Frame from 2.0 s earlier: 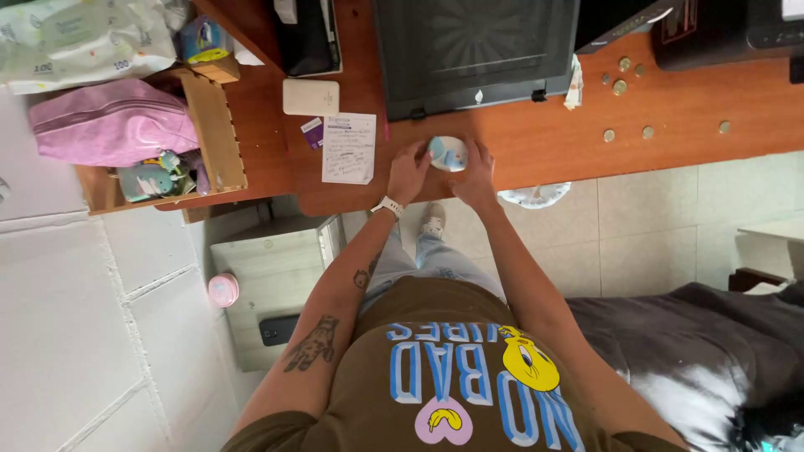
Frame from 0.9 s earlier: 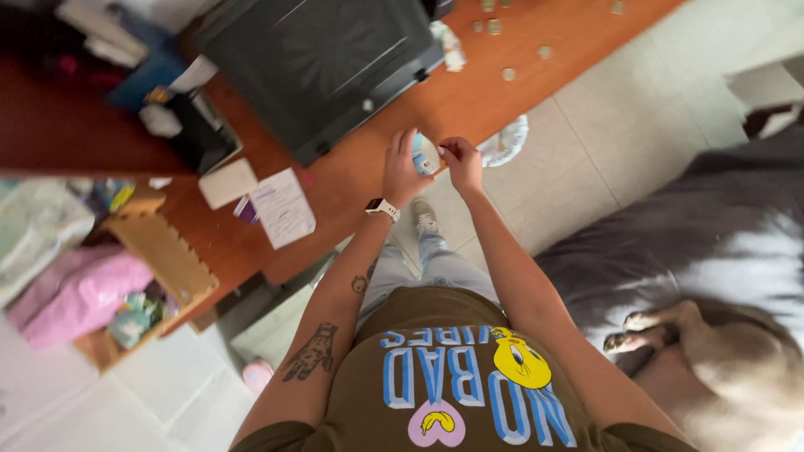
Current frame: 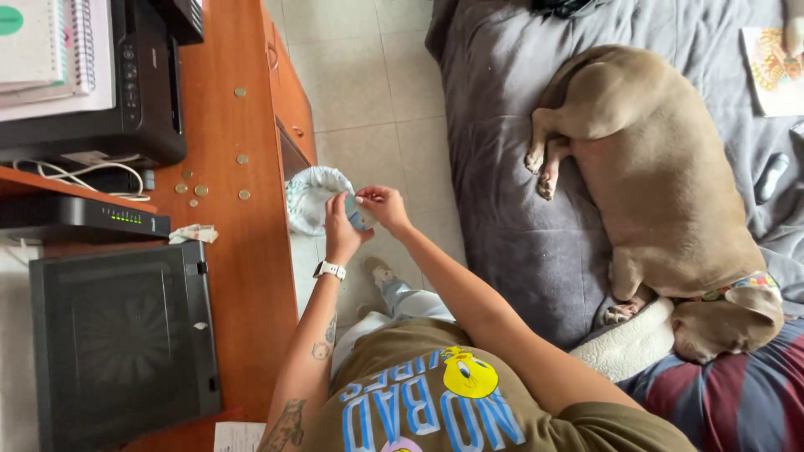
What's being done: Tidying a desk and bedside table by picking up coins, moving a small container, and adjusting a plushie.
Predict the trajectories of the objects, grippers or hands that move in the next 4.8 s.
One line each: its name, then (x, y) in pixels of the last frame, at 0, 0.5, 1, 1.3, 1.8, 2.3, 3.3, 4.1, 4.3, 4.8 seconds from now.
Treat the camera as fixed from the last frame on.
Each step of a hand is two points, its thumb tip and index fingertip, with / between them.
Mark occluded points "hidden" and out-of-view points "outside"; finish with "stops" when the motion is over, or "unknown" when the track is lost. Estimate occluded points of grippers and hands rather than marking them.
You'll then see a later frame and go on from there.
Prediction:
small blue and white container: (358, 213) (347, 204) (352, 195) (349, 197) (344, 198) (315, 224) (263, 354) (266, 337) (269, 325) (277, 297)
small black plushie nose: hidden hidden hidden hidden hidden (327, 194) (266, 304) (281, 282) (292, 266) (390, 96)
left hand: (370, 232)/(348, 191) (362, 223)/(337, 184) (364, 218)/(341, 178) (362, 219)/(339, 180) (359, 219)/(333, 182) (342, 239)/(308, 203) (304, 334)/(259, 321) (306, 323)/(259, 314) (310, 308)/(255, 299) (380, 94)/(368, 82)
right hand: (353, 198)/(355, 193) (340, 188)/(342, 185) (355, 171)/(356, 169) (353, 172)/(355, 168) (347, 175)/(347, 166) (328, 196)/(328, 185) (267, 304)/(261, 299) (280, 283)/(278, 278) (293, 266)/(291, 260) (389, 95)/(389, 91)

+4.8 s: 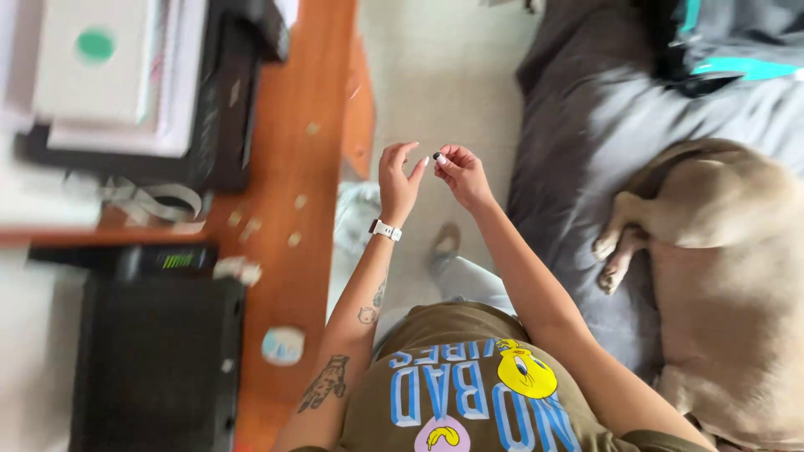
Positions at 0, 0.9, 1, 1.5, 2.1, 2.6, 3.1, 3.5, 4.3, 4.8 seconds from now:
small black plushie nose: (437, 156) outside outside outside outside outside outside outside outside outside
left hand: (427, 157)/(417, 144) outside outside outside outside outside outside outside outside outside
right hand: (436, 155)/(438, 150) outside outside outside outside outside outside outside outside outside

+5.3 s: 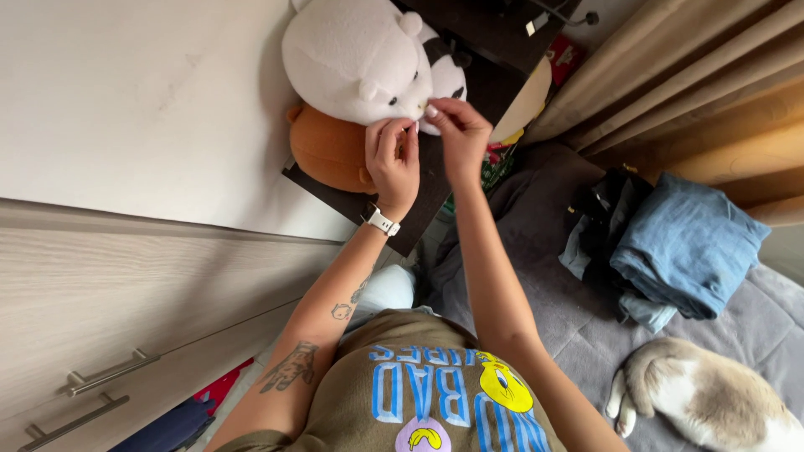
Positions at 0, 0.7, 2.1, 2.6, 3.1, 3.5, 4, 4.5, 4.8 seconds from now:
left hand: (412, 123)/(411, 122) (410, 161)/(413, 154) (380, 151)/(382, 142) (389, 175)/(400, 156) (389, 160)/(396, 154) (392, 161)/(397, 156) (394, 167)/(398, 158) (411, 161)/(410, 151) (425, 144)/(423, 128)
right hand: (428, 107)/(432, 101) (407, 198)/(413, 184) (399, 195)/(403, 169) (372, 209)/(387, 178) (379, 208)/(408, 168) (357, 187)/(370, 148) (386, 185)/(389, 179) (400, 189)/(403, 184) (402, 192)/(409, 182)

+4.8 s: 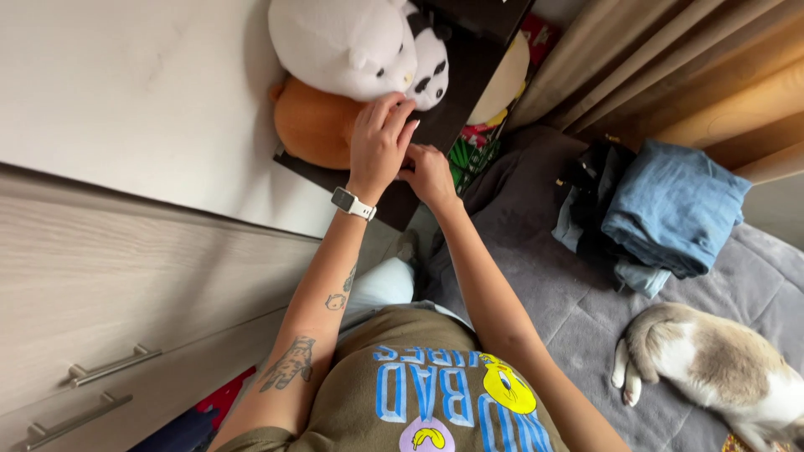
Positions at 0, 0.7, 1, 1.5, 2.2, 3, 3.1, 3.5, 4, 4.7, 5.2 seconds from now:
small black plushie nose: hidden hidden (417, 83) (406, 92) hidden hidden hidden hidden (400, 89) stops
left hand: (416, 118)/(414, 102) (402, 98)/(403, 78) (395, 94)/(393, 71) (394, 94)/(394, 75) (390, 96)/(390, 84) (389, 99)/(392, 79) (387, 98)/(392, 76) (386, 95)/(390, 74) (394, 98)/(394, 76) (399, 107)/(401, 95) (400, 104)/(403, 95)
right hand: (396, 175)/(402, 164) (413, 139)/(420, 128) (416, 81)/(427, 77) (405, 88)/(425, 62) (386, 87)/(388, 73) (389, 82)/(385, 90) (390, 88)/(385, 89) (385, 84)/(379, 74) (401, 83)/(389, 83) (403, 83)/(418, 88) (404, 81)/(411, 82)

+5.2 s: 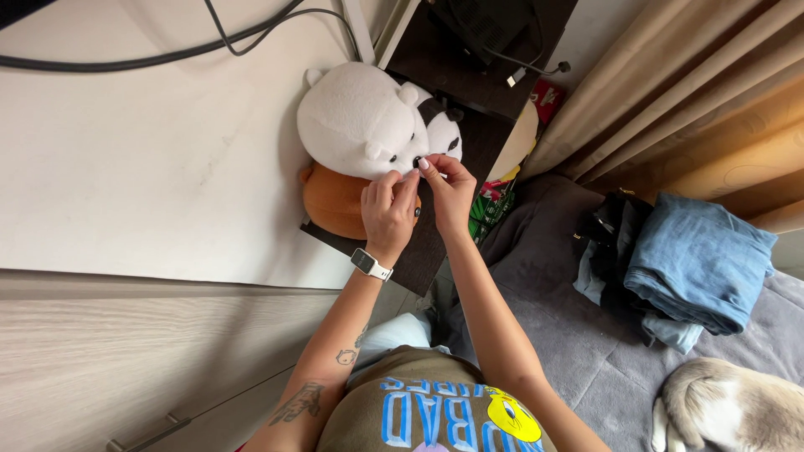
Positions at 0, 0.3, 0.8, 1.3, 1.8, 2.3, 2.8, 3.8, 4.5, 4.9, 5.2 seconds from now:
left hand: (414, 179)/(417, 171) (414, 180)/(416, 173) (457, 211)/(466, 203) (637, 383)/(653, 386) outside outside outside outside outside outside outside
right hand: (417, 157)/(423, 156) (419, 157)/(425, 157) (466, 175)/(470, 175) (662, 379)/(660, 377) outside outside outside outside outside outside outside

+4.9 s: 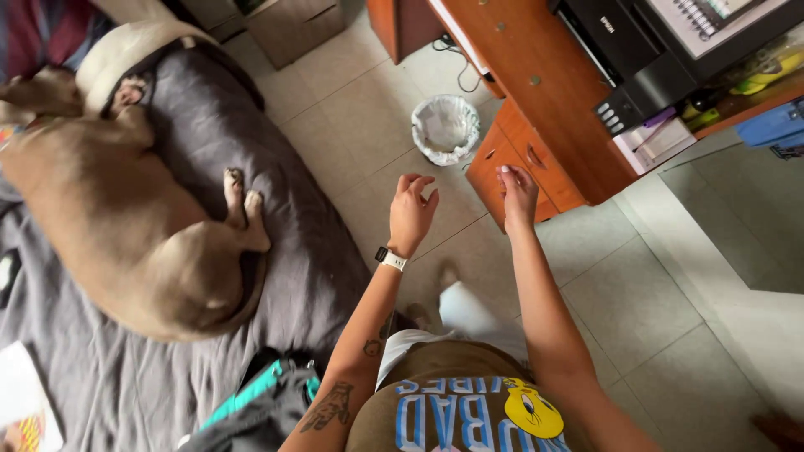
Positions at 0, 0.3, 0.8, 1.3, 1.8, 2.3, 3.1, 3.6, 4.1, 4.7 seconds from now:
coin: (534, 80) (534, 80) (534, 80) (521, 73) (506, 32) hidden hidden hidden hidden hidden
coin: hidden outside outside outside outside outside outside (511, 5) (501, 11) (501, 24)
left hand: (435, 194)/(433, 181) (451, 100)/(450, 92) (469, 20)/(473, 1) (475, 20)/(476, 11) outside/(471, 1) (501, 0)/outside outside outside outside (505, 4)/outside
right hand: (502, 167)/(498, 168) (515, 113)/(522, 105) (517, 80)/(532, 76) (511, 70)/(523, 74) (504, 39)/(511, 32) (476, 33)/(486, 28) (507, 3)/outside (507, 8)/(512, 8) (496, 13)/(506, 19) (493, 27)/(504, 29)

